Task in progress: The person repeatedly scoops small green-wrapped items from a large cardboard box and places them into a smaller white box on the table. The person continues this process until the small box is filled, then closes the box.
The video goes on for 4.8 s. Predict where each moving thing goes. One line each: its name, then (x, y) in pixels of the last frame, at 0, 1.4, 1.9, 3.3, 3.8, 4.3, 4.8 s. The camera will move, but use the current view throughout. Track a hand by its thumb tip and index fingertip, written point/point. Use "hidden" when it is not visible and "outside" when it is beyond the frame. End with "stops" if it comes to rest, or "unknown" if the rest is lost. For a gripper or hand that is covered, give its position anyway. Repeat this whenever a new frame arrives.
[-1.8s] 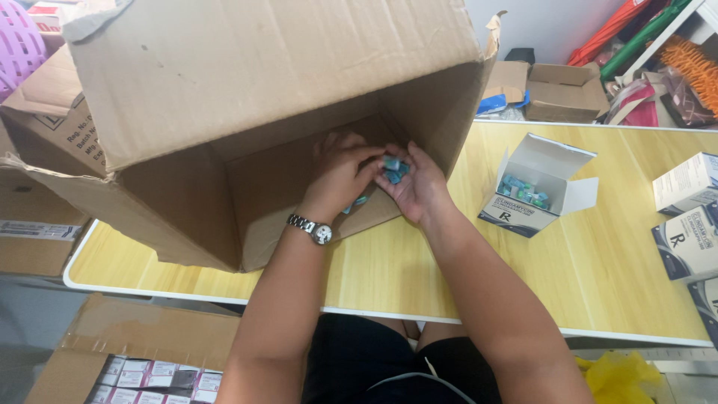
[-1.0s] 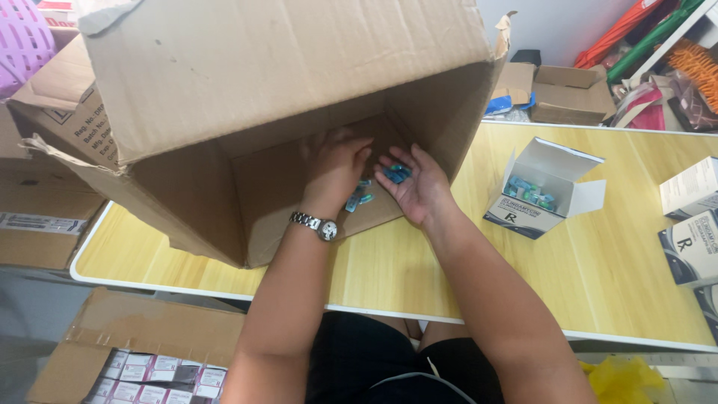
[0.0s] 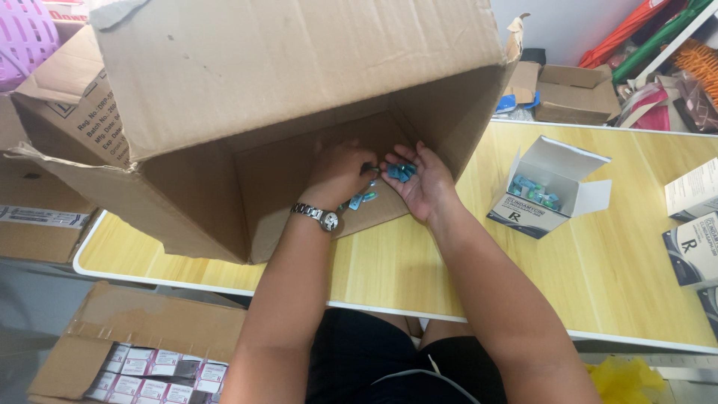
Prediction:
handful of green-wrapped packets: (401, 172) (398, 169) (399, 169) (398, 170) (398, 172) (394, 173) (520, 187)
left hand: (372, 177)/(373, 168) (368, 159)/(371, 155) (386, 157)/(385, 150) (343, 169)/(341, 165) (379, 158)/(381, 155) (361, 133)/(365, 127) (327, 124)/(324, 122)
right hand: (421, 142)/(396, 149) (416, 143)/(393, 150) (416, 143)/(394, 150) (412, 149)/(395, 156) (411, 149)/(393, 156) (403, 159)/(395, 152) (531, 183)/(524, 170)

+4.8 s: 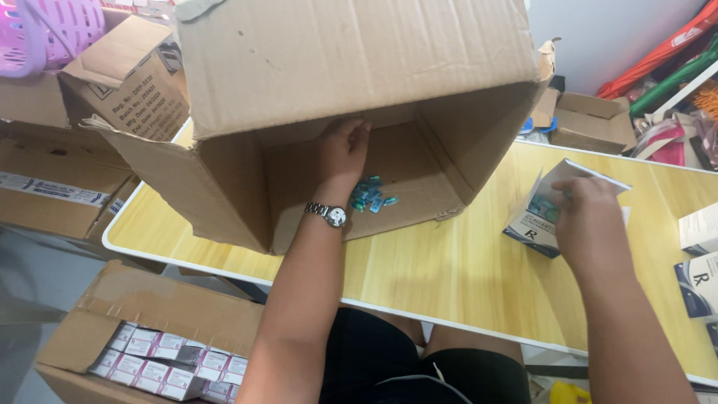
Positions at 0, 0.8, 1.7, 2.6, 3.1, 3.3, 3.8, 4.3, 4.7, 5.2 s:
small bunch of green-wrapped packets: hidden hidden hidden (404, 183) (427, 177) (421, 176) (431, 172) (449, 178) (464, 183) (560, 198)
left hand: (366, 124)/(362, 122) (369, 133)/(368, 129) (367, 175)/(363, 169) (374, 183)/(373, 173) (373, 172)/(377, 172) (367, 173)/(374, 170) (369, 177)/(372, 172) (364, 177)/(371, 175) (365, 172)/(369, 170) (372, 172)/(366, 169)
right hand: (562, 200)/(555, 187) (505, 184)/(506, 182) (389, 203)/(380, 195) (389, 190)/(396, 182) (432, 172)/(432, 166) (396, 174)/(395, 170) (433, 167)/(431, 158) (386, 193)/(383, 186) (450, 188)/(447, 180) (560, 207)/(559, 192)

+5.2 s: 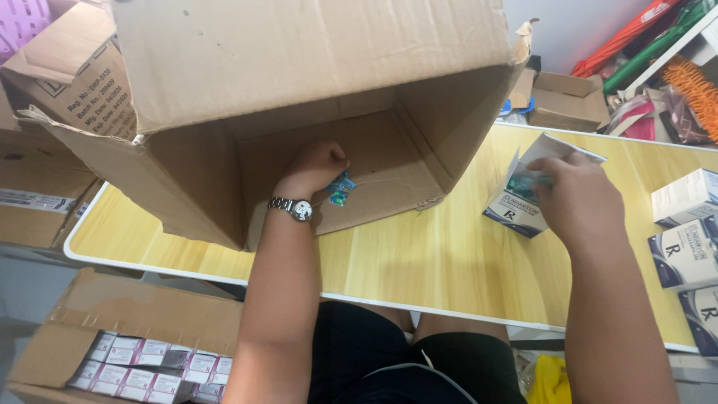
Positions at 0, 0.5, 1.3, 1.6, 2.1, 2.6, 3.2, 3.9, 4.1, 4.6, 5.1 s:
small bunch of green-wrapped packets: hidden hidden hidden hidden hidden (395, 164) (397, 150) (386, 164) (458, 160) (538, 179) hidden
left hand: (347, 164)/(341, 162) (327, 158)/(330, 156) (325, 159)/(329, 157) (324, 157)/(329, 157) (325, 158)/(329, 157) (326, 158)/(331, 159) (331, 162)/(332, 157) (331, 162)/(329, 150) (341, 193)/(324, 173) (340, 207)/(347, 204) (357, 184)/(362, 182)
right hand: (535, 189)/(533, 174) (374, 180)/(374, 171) (350, 171)/(344, 159) (362, 165)/(361, 159) (346, 183)/(338, 174) (388, 149)/(390, 141) (399, 135)/(395, 130) (386, 152)/(381, 145) (448, 164)/(447, 156) (539, 184)/(546, 170) (589, 202)/(590, 202)

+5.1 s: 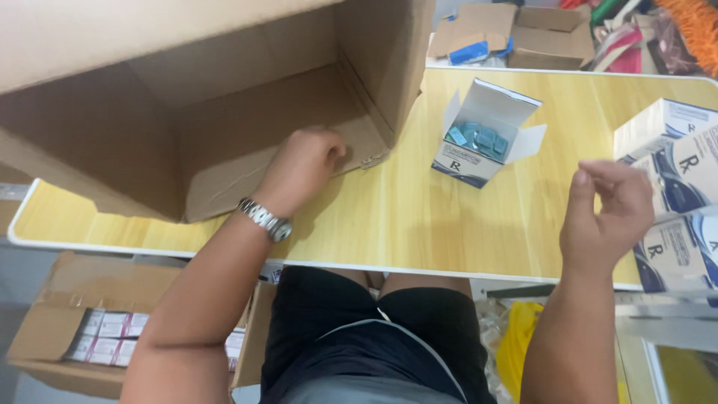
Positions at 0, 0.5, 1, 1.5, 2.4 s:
small white Rx medicine box: (478, 144) (478, 144) (478, 144) (405, 120) (318, 116)
left hand: (335, 156)/(341, 154) (356, 166)/(363, 163) (430, 95)/(435, 96) (439, 154)/(411, 97) (362, 153)/(331, 121)
right hand: (582, 178)/(584, 178) (574, 200)/(577, 198) (480, 175)/(485, 164) (458, 164)/(488, 106) (387, 150)/(387, 114)

